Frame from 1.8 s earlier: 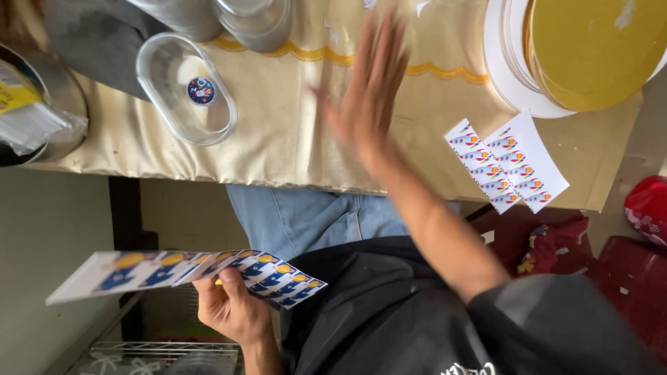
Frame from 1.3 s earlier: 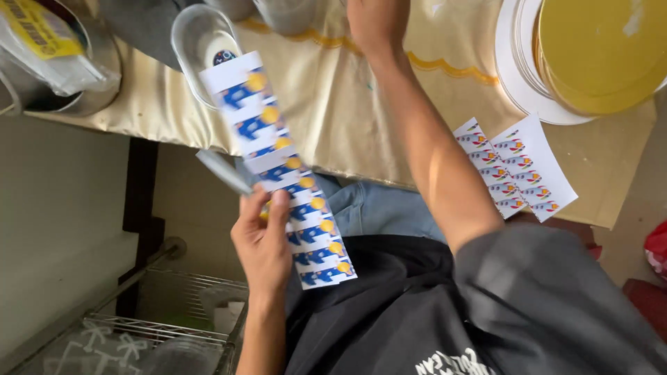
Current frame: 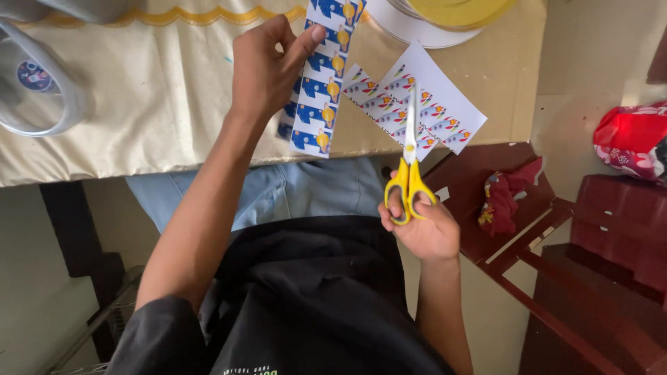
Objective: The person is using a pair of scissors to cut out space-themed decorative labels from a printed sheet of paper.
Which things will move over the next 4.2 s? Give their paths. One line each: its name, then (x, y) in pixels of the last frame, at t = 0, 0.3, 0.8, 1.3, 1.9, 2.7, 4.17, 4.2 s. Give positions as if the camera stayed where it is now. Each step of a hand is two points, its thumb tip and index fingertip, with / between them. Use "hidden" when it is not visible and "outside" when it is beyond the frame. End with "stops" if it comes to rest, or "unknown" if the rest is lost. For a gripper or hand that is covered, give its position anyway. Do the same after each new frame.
yellow-handled scissors: (410, 156) (440, 173) (409, 103) (357, 53) (320, 80) (276, 53) (239, 161) (237, 160)
strip of blue planet number-one labels: (323, 73) (283, 71) (264, 66) (282, 103) (165, 107) (165, 99) (29, 148) (38, 148)
strip of blue planet number-one labels: hidden hidden (297, 45) (270, 94) stops
paper label strip with white back: hidden hidden hidden (347, 24) (296, 26) stops
left hand: (317, 28)/(292, 59) (286, 16)/(270, 41) (250, 21)/(253, 16) (268, 67)/(283, 69) (146, 84)/(163, 86) (157, 119)/(150, 93) (74, 122)/(100, 121) (84, 121)/(108, 122)
right hand: (419, 201)/(391, 173) (441, 209)/(413, 177) (352, 139)/(376, 111) (329, 84)/(348, 64) (338, 94)/(343, 71) (270, 123)/(272, 76) (251, 235)/(250, 179) (248, 237)/(248, 180)

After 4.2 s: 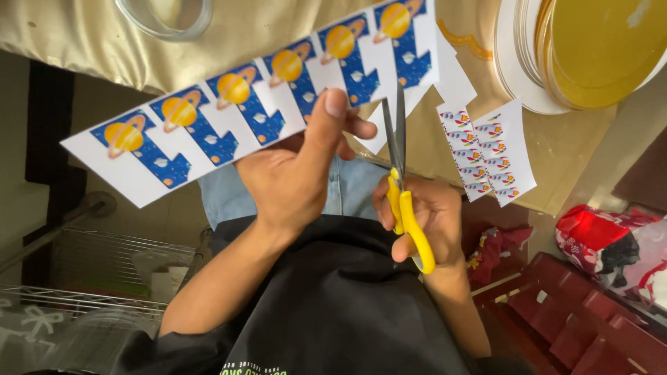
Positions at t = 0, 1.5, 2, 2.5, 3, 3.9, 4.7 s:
yellow-handled scissors: (397, 177) (393, 153) (383, 139) (383, 135) (384, 158) (383, 152) (384, 142)
strip of blue planet number-one labels: (261, 99) (289, 107) (285, 96) (270, 102) (288, 97) (294, 113) (271, 97)
left hand: (329, 97)/(335, 102) (336, 114)/(342, 111) (303, 96)/(299, 95) (299, 97)/(298, 95) (314, 88)/(320, 94) (330, 111)/(335, 105) (308, 83)/(312, 83)
right hand: (404, 261)/(380, 193) (386, 215)/(385, 186) (381, 189)/(377, 174) (387, 196)/(378, 173) (393, 227)/(373, 187) (396, 225)/(372, 183) (386, 204)/(376, 173)

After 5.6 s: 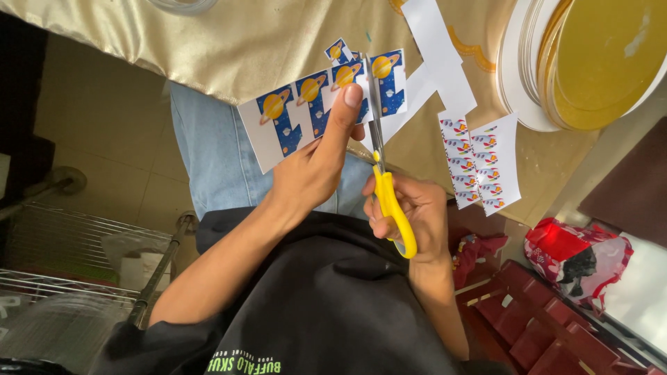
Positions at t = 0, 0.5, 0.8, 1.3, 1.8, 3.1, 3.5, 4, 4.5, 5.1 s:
yellow-handled scissors: (378, 158) (383, 152) (392, 149) (397, 155) (402, 171) (392, 152) (387, 153) (384, 169) (381, 158) (405, 144)
strip of blue planet number-one labels: (323, 106) (325, 88) (346, 87) (331, 80) (334, 62) (363, 92) (358, 96) (343, 78) (367, 94) (350, 71)
left hand: (354, 91)/(362, 120) (277, 75)/(290, 103) (276, 99)/(281, 112) (282, 101)/(287, 117) (286, 83)/(286, 105) (320, 105)/(305, 137) (319, 108)/(308, 136) (317, 85)/(307, 120) (347, 103)/(329, 135) (351, 67)/(336, 87)
right hand: (382, 226)/(369, 190) (375, 212)/(373, 188) (387, 217)/(379, 187) (399, 223)/(383, 188) (413, 253)/(385, 192) (395, 226)/(377, 180) (377, 217)/(379, 188) (394, 242)/(374, 193) (383, 231)/(374, 189) (396, 191)/(388, 177)

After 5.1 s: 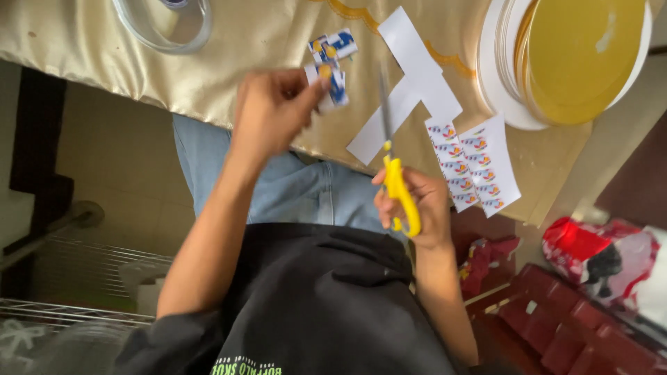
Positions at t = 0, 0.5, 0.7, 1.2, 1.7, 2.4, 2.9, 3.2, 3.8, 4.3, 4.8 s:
yellow-handled scissors: (389, 148) (551, 211) (543, 224) (515, 196) (508, 153) (585, 96) (458, 165) (462, 167) (471, 167) (459, 166) (448, 165)
strip of blue planet number-one labels: (384, 121) (432, 102) (439, 108) (505, 146) (510, 128) (451, 105) (441, 73) (444, 94) (448, 99) (441, 99) (423, 100)
left hand: (327, 82)/(316, 102) (394, 149)/(390, 103) (385, 138)/(384, 120) (417, 158)/(413, 149) (436, 193)/(416, 195) (396, 123)/(384, 138) (394, 108)/(384, 136) (412, 127)/(395, 155) (417, 131)/(398, 157) (409, 124)/(393, 149) (401, 124)/(387, 151)
right hand: (385, 194)/(378, 181) (527, 238)/(512, 221) (519, 249)/(507, 233) (500, 229)/(479, 203) (486, 206)/(494, 180) (539, 185)/(518, 132) (462, 241)/(428, 183) (469, 245)/(432, 186) (485, 249)/(438, 188) (455, 238)/(435, 195) (434, 224)/(432, 196)

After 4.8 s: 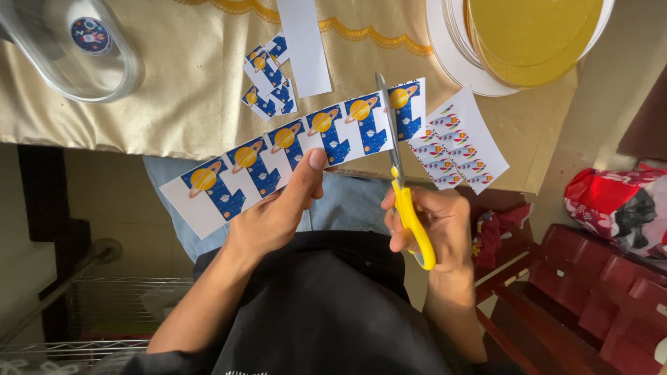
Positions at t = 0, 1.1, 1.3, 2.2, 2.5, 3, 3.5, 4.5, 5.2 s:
yellow-handled scissors: (396, 173) (380, 177) (381, 177) (370, 169) (378, 177) (389, 182) (396, 176) (401, 172) (380, 180)
strip of blue planet number-one labels: (297, 151) (302, 149) (301, 150) (276, 146) (283, 123) (316, 116) (340, 135) (309, 122) (334, 133)
left hand: (320, 155)/(320, 179) (339, 148)/(341, 169) (340, 149)/(340, 174) (235, 156)/(246, 161) (240, 146)/(251, 156) (272, 138)/(276, 142) (302, 151)/(304, 151) (283, 132)/(289, 143) (314, 143)/(316, 139)
right hand: (390, 237)/(390, 205) (394, 260)/(369, 206) (392, 258)/(374, 210) (364, 233)/(368, 202) (388, 250)/(368, 201) (397, 264)/(376, 197) (408, 262)/(395, 188) (408, 249)/(388, 198) (394, 267)/(375, 208)

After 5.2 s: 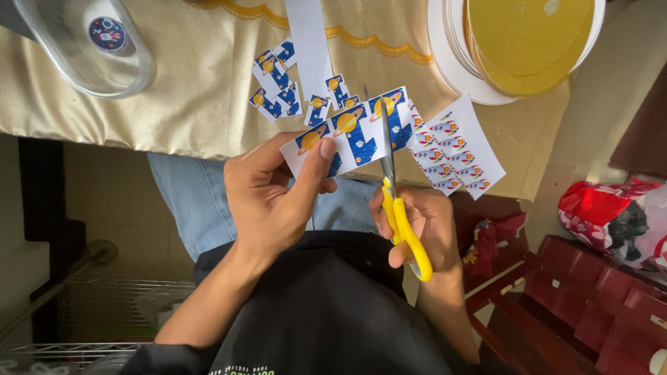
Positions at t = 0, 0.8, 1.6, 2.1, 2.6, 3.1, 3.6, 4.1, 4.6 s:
yellow-handled scissors: (388, 183) (384, 182) (376, 194) (384, 187) (383, 187) (389, 170) (449, 172) (373, 130) (421, 78)
strip of blue planet number-one labels: (347, 136) (343, 137) (335, 121) (365, 135) (363, 136) (339, 131) hidden hidden hidden
left hand: (328, 145)/(329, 142) (323, 146)/(326, 143) (321, 120)/(330, 128) (357, 139)/(362, 149) (356, 138)/(361, 149) (347, 125)/(350, 139) (273, 150)/(238, 180) (241, 119)/(211, 123) outside
right hand: (401, 268)/(381, 211) (384, 255)/(379, 209) (394, 271)/(366, 210) (394, 265)/(377, 211) (386, 259)/(379, 216) (376, 234)/(383, 203) (438, 219)/(426, 193) (360, 161)/(362, 148) (388, 115)/(399, 80)

